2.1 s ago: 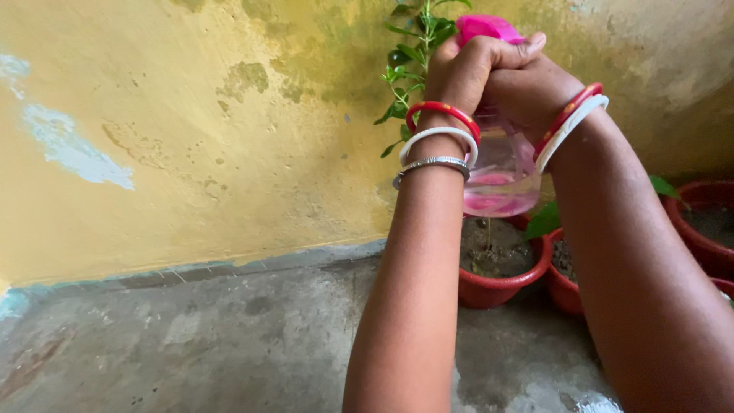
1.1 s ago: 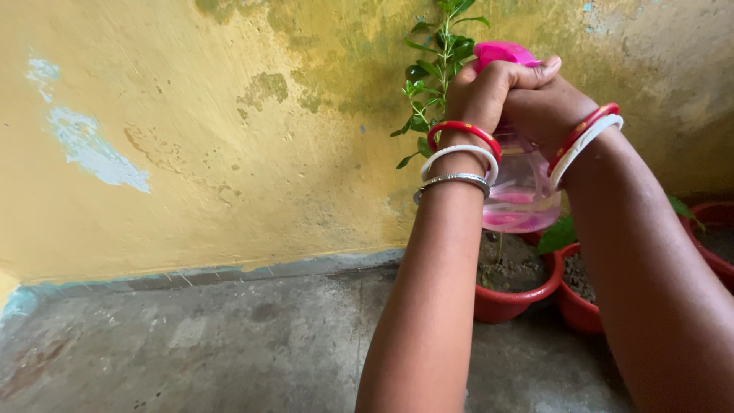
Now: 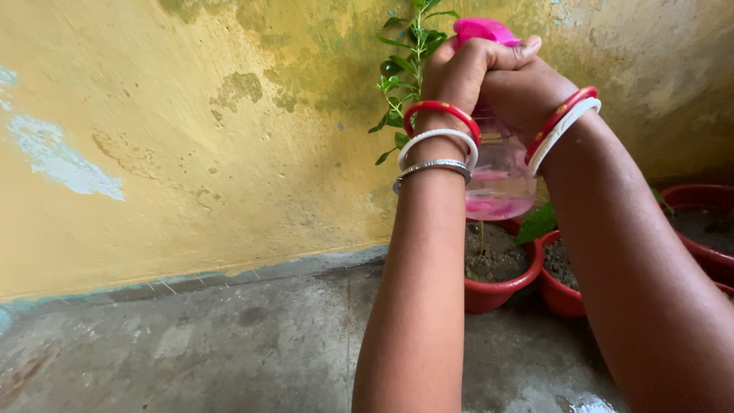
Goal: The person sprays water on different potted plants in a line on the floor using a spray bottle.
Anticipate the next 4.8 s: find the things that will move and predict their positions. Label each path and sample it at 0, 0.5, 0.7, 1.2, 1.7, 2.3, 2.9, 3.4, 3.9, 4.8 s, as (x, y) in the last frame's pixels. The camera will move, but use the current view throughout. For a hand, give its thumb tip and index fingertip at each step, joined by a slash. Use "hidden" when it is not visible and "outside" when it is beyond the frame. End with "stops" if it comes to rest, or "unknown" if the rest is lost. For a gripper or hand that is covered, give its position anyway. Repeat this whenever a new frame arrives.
right hand: (462, 84)/(460, 78) (463, 88)/(458, 77) (463, 94)/(459, 87) (468, 83)/(462, 74) (462, 88)/(458, 75) (475, 86)/(471, 82) (478, 85)/(471, 76) (472, 87)/(468, 76) (472, 85)/(470, 72) (476, 82)/(474, 70)

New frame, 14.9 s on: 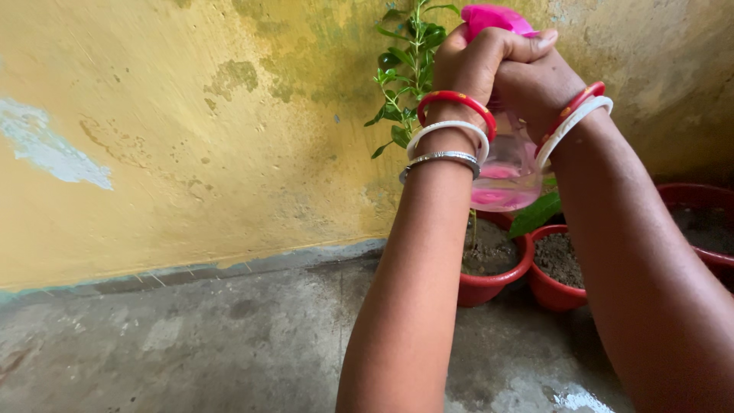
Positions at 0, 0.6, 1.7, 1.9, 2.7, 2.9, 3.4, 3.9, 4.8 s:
left hand: (530, 39)/(513, 30) (530, 44)/(512, 31) (527, 41)/(512, 31) (524, 39)/(510, 28) (536, 34)/(520, 22) (532, 36)/(515, 24) (536, 38)/(518, 27) (534, 35)/(508, 25) (540, 29)/(519, 17)
right hand: (474, 76)/(468, 62) (471, 74)/(468, 60) (471, 75)/(472, 62) (472, 73)/(469, 59) (477, 67)/(474, 51) (475, 65)/(474, 48) (474, 62)/(477, 54) (473, 64)/(471, 50) (477, 62)/(474, 41)

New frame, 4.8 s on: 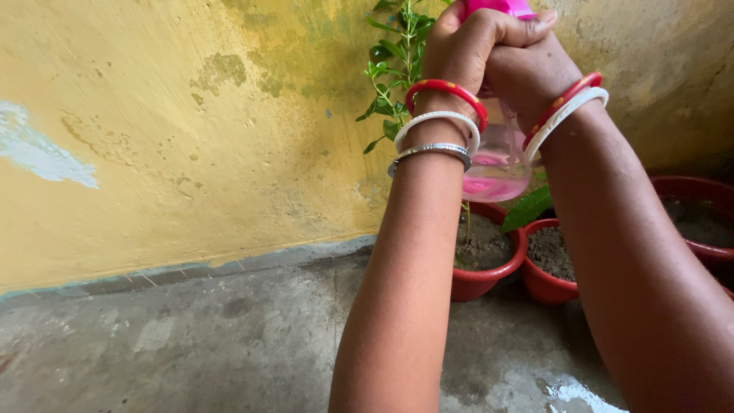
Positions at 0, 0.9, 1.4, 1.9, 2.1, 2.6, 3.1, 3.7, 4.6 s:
clear spray bottle with pink nozzle: (498, 115) (500, 113) (510, 111) stops
left hand: (534, 19)/(513, 7) (534, 25)/(518, 6) (542, 12)/(503, 18) (531, 16)/(517, 1) (543, 20)/(519, 5) (532, 25)/(514, 15) (537, 23)/(512, 14) (543, 30)/(523, 19) (546, 26)/(528, 11)
right hand: (471, 53)/(468, 32) (476, 55)/(476, 45) (478, 57)/(477, 38) (482, 60)/(481, 37) (482, 57)/(482, 39) (480, 58)/(479, 46) stops

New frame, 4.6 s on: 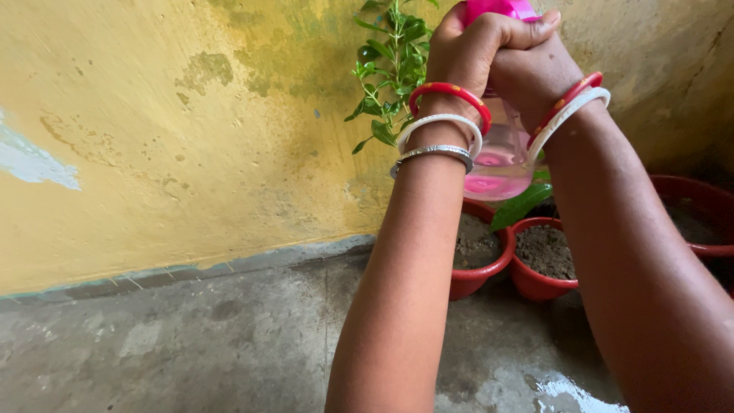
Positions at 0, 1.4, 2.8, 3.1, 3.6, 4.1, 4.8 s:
right hand: (474, 57)/(474, 47) (469, 58)/(470, 34) (477, 58)/(481, 28) (477, 59)/(479, 31) (477, 59)/(477, 33) stops

